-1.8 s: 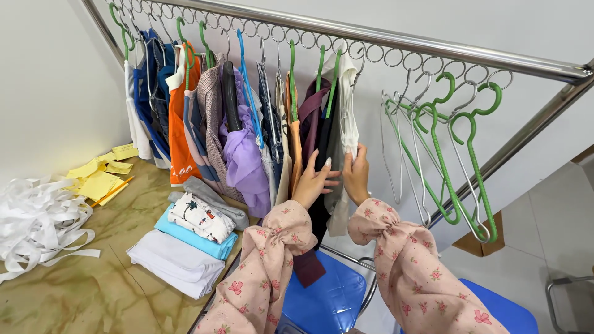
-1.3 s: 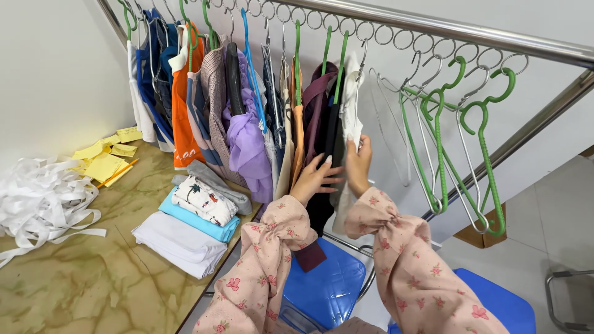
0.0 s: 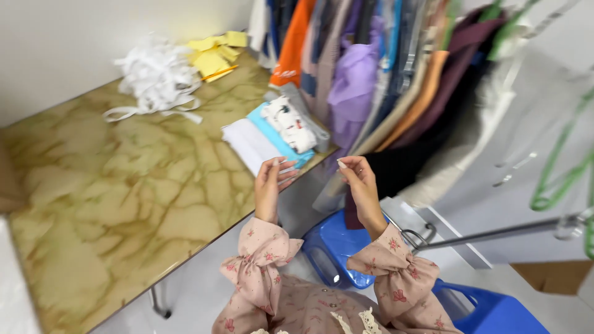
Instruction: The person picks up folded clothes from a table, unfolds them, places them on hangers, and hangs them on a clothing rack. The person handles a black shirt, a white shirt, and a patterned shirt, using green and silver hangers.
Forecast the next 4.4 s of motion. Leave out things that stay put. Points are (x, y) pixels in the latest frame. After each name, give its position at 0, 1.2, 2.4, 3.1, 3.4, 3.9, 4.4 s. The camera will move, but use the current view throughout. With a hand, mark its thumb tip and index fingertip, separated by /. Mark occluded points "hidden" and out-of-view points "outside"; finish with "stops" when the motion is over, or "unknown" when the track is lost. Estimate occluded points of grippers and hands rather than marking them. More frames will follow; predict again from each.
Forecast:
white patterned shirt: (289, 124) (243, 139) (306, 179) (317, 164) (322, 174) (287, 181) (278, 180)
left hand: (277, 162)/(284, 159) (259, 150)/(255, 147) (231, 194)/(207, 186) (299, 199)/(300, 193) (324, 210)/(304, 195) (281, 189)/(284, 183) (301, 199)/(282, 185)
right hand: (341, 166)/(343, 160) (261, 155)/(269, 136) (348, 159)/(342, 149) (338, 143)/(309, 161) (314, 150)/(288, 155) (284, 190)/(292, 163) (300, 183)/(298, 175)

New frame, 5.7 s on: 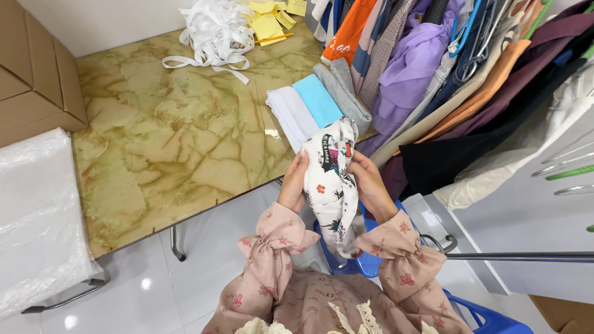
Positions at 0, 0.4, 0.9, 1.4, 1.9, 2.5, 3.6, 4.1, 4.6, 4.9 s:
white patterned shirt: (331, 181) (339, 166) (336, 181) (337, 174) (317, 181) (311, 186) (342, 173) (341, 185) (333, 188) (348, 176)
left hand: (305, 149)/(312, 146) (333, 170)/(326, 158) (324, 167)/(325, 163) (288, 152)/(291, 151) (302, 154)/(300, 145) (313, 154)/(317, 144) (321, 155)/(319, 148) (334, 162)/(332, 153) (321, 147)/(325, 145) (336, 179)/(336, 149)
right hand: (345, 170)/(336, 152) (348, 161)/(347, 146) (341, 160)/(343, 147) (365, 152)/(362, 150) (354, 161)/(380, 141) (326, 185)/(318, 150) (350, 148)/(344, 144) (347, 154)/(347, 160) (359, 152)/(357, 151) (361, 145)/(359, 145)

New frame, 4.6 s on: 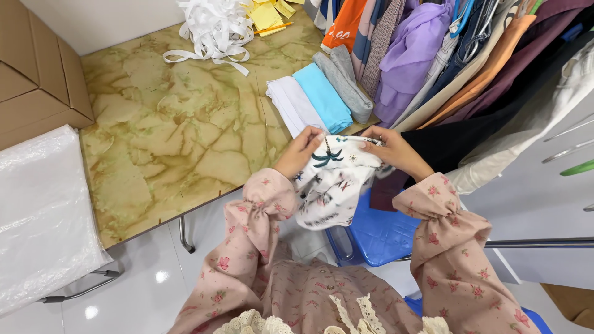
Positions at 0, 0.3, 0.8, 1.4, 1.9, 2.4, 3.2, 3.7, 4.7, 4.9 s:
white patterned shirt: (334, 178) (348, 165) (344, 187) (331, 183) (318, 191) (324, 188) (323, 177) (339, 176) (322, 167) (327, 177)
left hand: (321, 137)/(325, 135) (335, 168)/(335, 138) (326, 164)/(324, 156) (325, 155)/(324, 162) (324, 171)/(319, 168) (315, 155)/(309, 160) (318, 157)/(314, 149) (329, 172)/(320, 136) (314, 140)/(317, 139) (305, 137)/(310, 134)
right hand: (359, 141)/(358, 141) (361, 133)/(360, 134) (378, 138)/(348, 151) (336, 172)/(331, 145) (338, 176)/(333, 167) (345, 172)/(331, 164) (351, 141)/(344, 140) (347, 144)/(345, 151) (355, 145)/(352, 144) (354, 146)/(351, 149)

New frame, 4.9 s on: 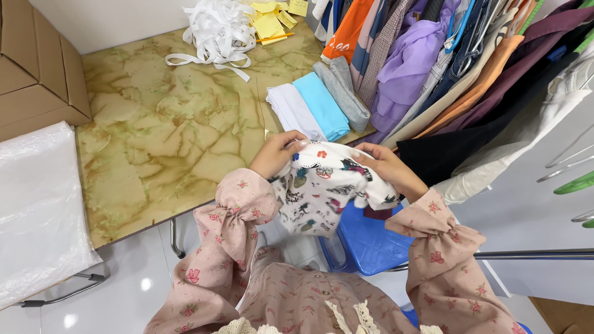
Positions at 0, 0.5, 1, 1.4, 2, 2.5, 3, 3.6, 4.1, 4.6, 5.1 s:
white patterned shirt: (325, 184) (344, 188) (335, 187) (320, 177) (341, 198) (316, 181) (327, 170) (346, 175) (354, 181) (361, 173) (339, 173)
left hand: (304, 144)/(310, 141) (322, 175)/(330, 153) (324, 143)/(326, 137) (332, 139)/(334, 144) (331, 174)/(334, 160) (325, 147)/(316, 147) (315, 131)/(318, 138) (300, 134)/(298, 141) (313, 141)/(318, 137) (305, 154)/(301, 146) (292, 116)/(284, 131)
right hand: (352, 155)/(349, 157) (364, 162)/(357, 161) (358, 166)/(351, 161) (335, 171)/(334, 159) (348, 155)/(342, 158) (354, 143)/(352, 138) (341, 160)/(342, 137) (383, 147)/(395, 144) (405, 186)/(413, 168) (434, 148)/(426, 151) (426, 135)/(423, 155)

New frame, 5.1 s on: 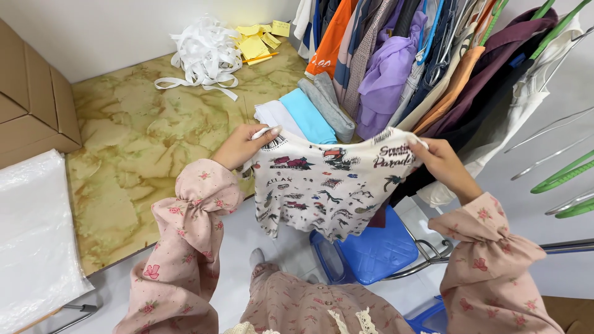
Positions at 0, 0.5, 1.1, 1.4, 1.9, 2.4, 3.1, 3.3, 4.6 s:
white patterned shirt: (327, 184) (318, 196) (357, 197) (384, 189) (383, 189) (405, 191) (373, 180) (343, 181) (302, 196)
silver wire hanger: hidden hidden hidden hidden outside outside (577, 104) (481, 88) (364, 146)
left hand: (278, 131)/(271, 146) (330, 159)/(336, 149) (355, 193)/(349, 175) (330, 176)/(333, 168) (355, 123)/(356, 133) (377, 133)/(372, 142) (343, 129)/(341, 138) (321, 134)/(319, 145) (322, 164)/(320, 171)
right hand: (406, 142)/(405, 161) (360, 145)/(357, 144) (363, 162)/(356, 159) (441, 146)/(435, 147) (502, 156)/(515, 152) (521, 145)/(560, 149) (497, 151)/(496, 155) (420, 158)/(420, 166) (367, 141)/(377, 164)

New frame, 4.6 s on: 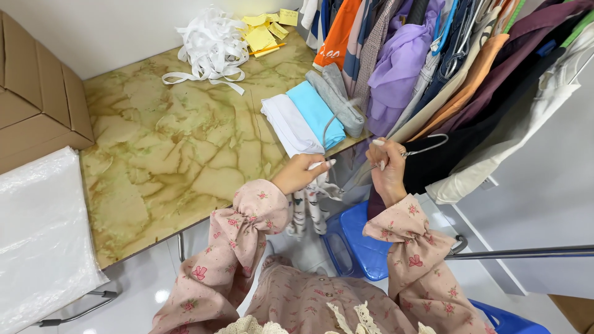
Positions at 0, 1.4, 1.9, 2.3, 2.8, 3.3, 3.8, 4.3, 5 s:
white patterned shirt: (308, 197) (365, 187) (357, 192) (329, 184) (404, 220) (516, 300) (488, 235) (516, 178) (539, 137)
silver wire hanger: (371, 148) (379, 154) (368, 149) (339, 134) (428, 188) (529, 242) (573, 193) outside outside
left hand: (329, 164)/(327, 171) (301, 161)/(303, 158) (310, 158)/(308, 156) (271, 143)/(269, 145) (353, 174)/(342, 181) (474, 188)/(482, 166) (466, 161)/(470, 151) (523, 140)/(526, 121) (523, 128)/(530, 115)
right hand: (376, 141)/(386, 165) (377, 143)/(393, 157) (371, 137)/(378, 149) (422, 172)/(421, 167) (478, 213)/(483, 227) (576, 282)/(585, 305) (538, 229)/(539, 220) (546, 179)/(557, 170) (593, 117)/outside

